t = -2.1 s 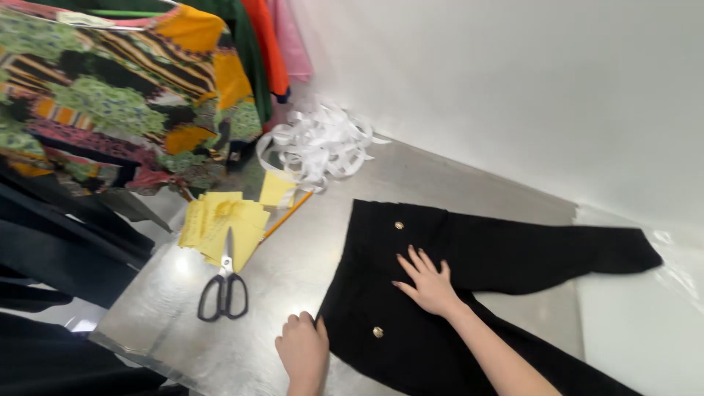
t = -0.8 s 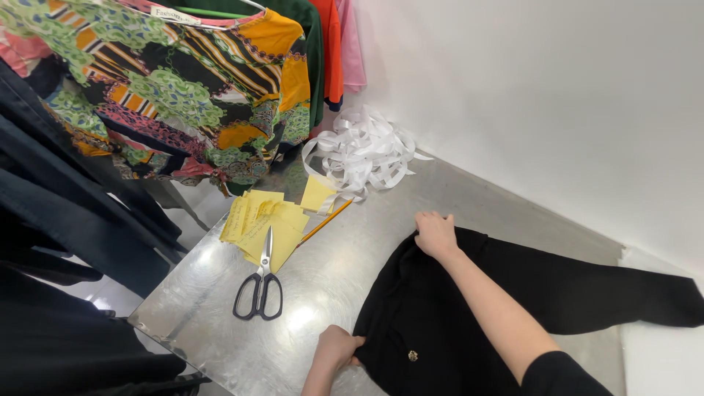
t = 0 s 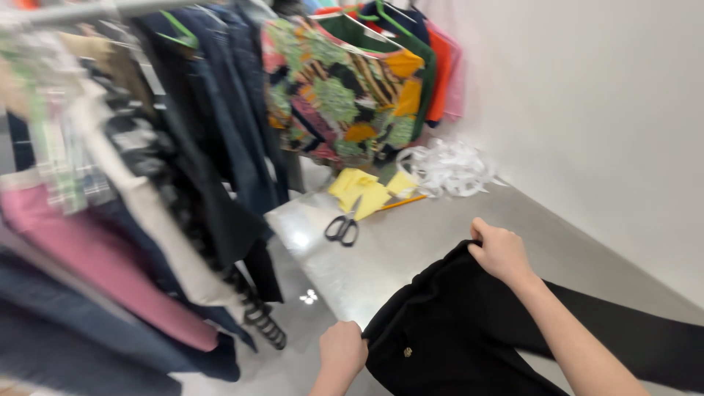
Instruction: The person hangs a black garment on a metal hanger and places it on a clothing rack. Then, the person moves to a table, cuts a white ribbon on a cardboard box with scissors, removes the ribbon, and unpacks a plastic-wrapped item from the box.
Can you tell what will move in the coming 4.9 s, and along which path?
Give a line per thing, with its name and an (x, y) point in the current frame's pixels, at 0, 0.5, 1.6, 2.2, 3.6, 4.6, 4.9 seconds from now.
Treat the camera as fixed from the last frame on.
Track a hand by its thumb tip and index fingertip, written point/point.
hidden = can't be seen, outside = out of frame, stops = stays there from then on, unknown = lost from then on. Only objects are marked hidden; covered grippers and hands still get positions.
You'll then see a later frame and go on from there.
black trousers with gold buttons: (468, 324) (336, 374) outside (12, 385) outside outside outside
silver metal hanger: hidden hidden hidden hidden (2, 133) (81, 184) (211, 240)
left hand: (362, 341)/(353, 350) outside outside outside outside outside outside
right hand: (479, 248)/(481, 242) (351, 281)/(348, 270) (99, 320)/(99, 315) (131, 287)/(141, 283) (36, 158)/(33, 160) (121, 220)/(120, 222) (256, 296)/(255, 282)

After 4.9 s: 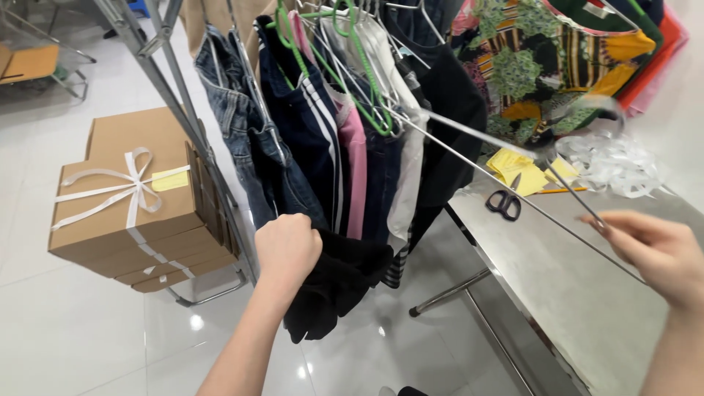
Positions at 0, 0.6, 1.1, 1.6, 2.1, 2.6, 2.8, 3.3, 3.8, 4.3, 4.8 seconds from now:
black trousers with gold buttons: (336, 280) (349, 289) (378, 292) (368, 305) (323, 275) (331, 308) (345, 304) (327, 319) (328, 324) (325, 305) (334, 309)
silver metal hanger: (533, 176) (501, 266) (422, 256) (404, 267) (407, 260) (392, 264) (365, 251) (350, 257) (343, 274) (287, 289) (284, 307)
left hand: (302, 237)/(298, 247) (316, 235)/(312, 246) (363, 243)/(360, 248) (397, 251)/(391, 259) (400, 254)/(386, 261) (391, 257)/(382, 253) (368, 246)/(359, 244) (355, 250)/(349, 250) (344, 268)/(341, 267) (292, 290)/(287, 293) (284, 308)/(266, 323)
right hand: (603, 230)/(588, 220) (600, 292)/(577, 283) (516, 277)/(501, 270) (465, 292)/(455, 286) (462, 282)/(455, 276) (455, 275)/(447, 269) (464, 253)/(460, 243) (377, 283)/(370, 264) (368, 302)/(368, 286) (407, 274)/(410, 278) (422, 249)/(432, 260)

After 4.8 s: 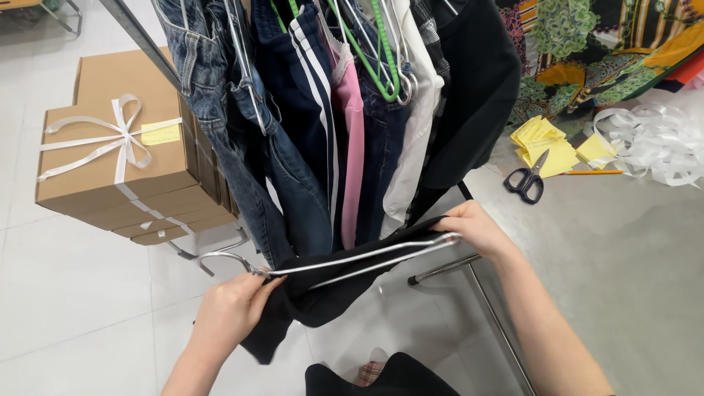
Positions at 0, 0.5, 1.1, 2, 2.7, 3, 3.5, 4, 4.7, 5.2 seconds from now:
black trousers with gold buttons: (330, 286) (338, 292) (345, 295) (351, 306) (360, 307) (355, 300) (349, 307) (336, 309) (352, 300) (345, 303)
silver metal hanger: (275, 280) (280, 285) (305, 300) (326, 287) (334, 291) (333, 291) (324, 287) (314, 280) (343, 263) (329, 269)
left hand: (276, 281)/(255, 296) (282, 288)/(270, 295) (313, 304)/(294, 308) (334, 284)/(312, 306) (344, 292)/(324, 303) (339, 292)/(322, 309) (327, 291)/(312, 301) (309, 282)/(302, 289) (286, 284)/(260, 307) (287, 288)/(265, 308)
right hand: (433, 227)/(443, 241) (445, 221)/(453, 231) (439, 214)/(459, 221) (407, 250)/(424, 264) (400, 267)/(419, 285) (417, 256)/(443, 265) (437, 277)/(417, 234) (425, 262)/(422, 264) (438, 249)/(431, 251) (406, 259)/(413, 263)

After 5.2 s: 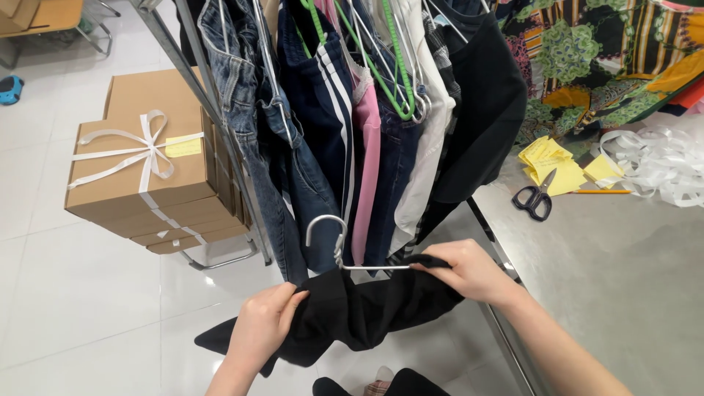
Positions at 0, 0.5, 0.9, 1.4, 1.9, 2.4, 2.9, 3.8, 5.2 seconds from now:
black trousers with gold buttons: (357, 308) (352, 310) (359, 296) (367, 296) (376, 283) (382, 282) (389, 289) (400, 275) (395, 295)
silver metal hanger: (343, 275) (346, 282) (371, 270) (406, 268) (426, 254) (445, 249) (423, 259) (393, 238) (407, 262)
left hand: (302, 293)/(281, 311) (300, 297)/(293, 296) (257, 289)/(257, 292) (272, 293)/(272, 276) (255, 291)/(242, 308) (259, 307)/(257, 318) (324, 311)/(304, 254) (302, 284)/(303, 279) (313, 297)/(306, 300)
right hand: (417, 267)/(423, 271) (402, 278)/(431, 281) (432, 269)/(452, 272) (468, 268)/(479, 274) (488, 256)/(498, 266) (511, 253)/(518, 263) (489, 257)/(502, 265) (558, 206)/(523, 215) (490, 254)/(488, 261)

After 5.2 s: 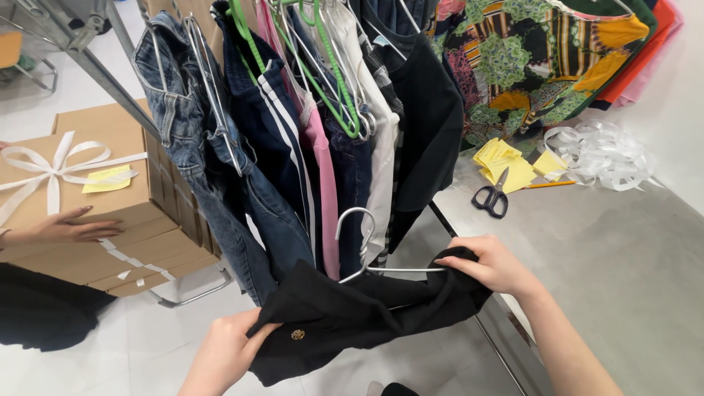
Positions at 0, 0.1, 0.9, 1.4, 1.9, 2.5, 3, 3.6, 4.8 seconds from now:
black trousers with gold buttons: (357, 311) (355, 312) (358, 308) (364, 295) (370, 302) (379, 297) (380, 295) (407, 308) (524, 282)
silver metal hanger: (366, 277) (366, 280) (377, 282) (396, 266) (416, 268) (394, 273) (386, 267) (431, 276) (581, 250)
black short-sleeved top: (426, 126) (426, 126) (426, 126) (426, 126) (426, 126) (426, 126) (426, 126) (426, 126) (415, 163)
left hand: (276, 325)/(269, 329) (272, 323)/(263, 329) (256, 321)/(253, 327) (246, 324)/(208, 342) (233, 331)/(217, 350) (309, 318)/(294, 293) (307, 300)/(296, 311) (340, 294)/(337, 300) (420, 86)/(412, 90)
right hand: (442, 259)/(442, 266) (444, 262)/(442, 268) (453, 259)/(451, 269) (469, 249)/(472, 259) (484, 247)/(483, 256) (463, 247)/(465, 259) (455, 246)/(460, 261) (476, 288)/(496, 296) (607, 298)/(617, 324)

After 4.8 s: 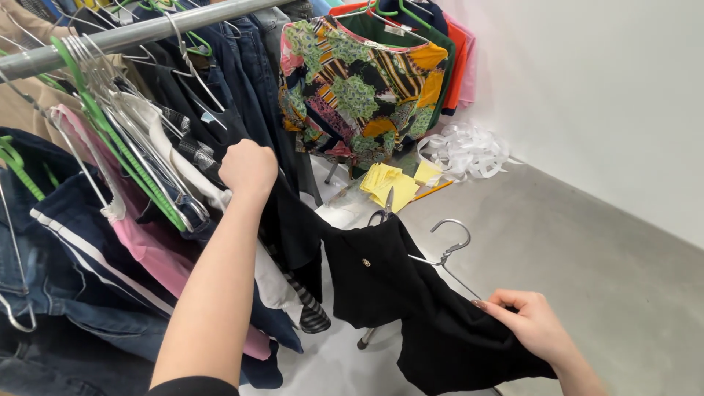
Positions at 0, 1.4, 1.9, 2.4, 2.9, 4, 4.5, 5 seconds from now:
black trousers with gold buttons: (418, 308) (254, 156) (236, 163) (215, 158) (215, 158) hidden hidden hidden
silver metal hanger: (442, 267) (212, 69) (187, 79) (187, 79) (187, 79) hidden hidden hidden
black short-sleeved top: (284, 225) (224, 244) (225, 238) (224, 247) (213, 205) hidden hidden hidden
left hand: (256, 155)/(255, 159) (195, 184)/(195, 204) (203, 175)/(202, 199) (207, 180)/(197, 190) (242, 240)/(210, 211) outside/(300, 376) outside outside
right hand: (480, 303)/(494, 326) (243, 105)/(251, 114) (211, 108)/(220, 116) (196, 113)/(212, 89) (233, 214)/(235, 170) outside/(348, 386) outside outside

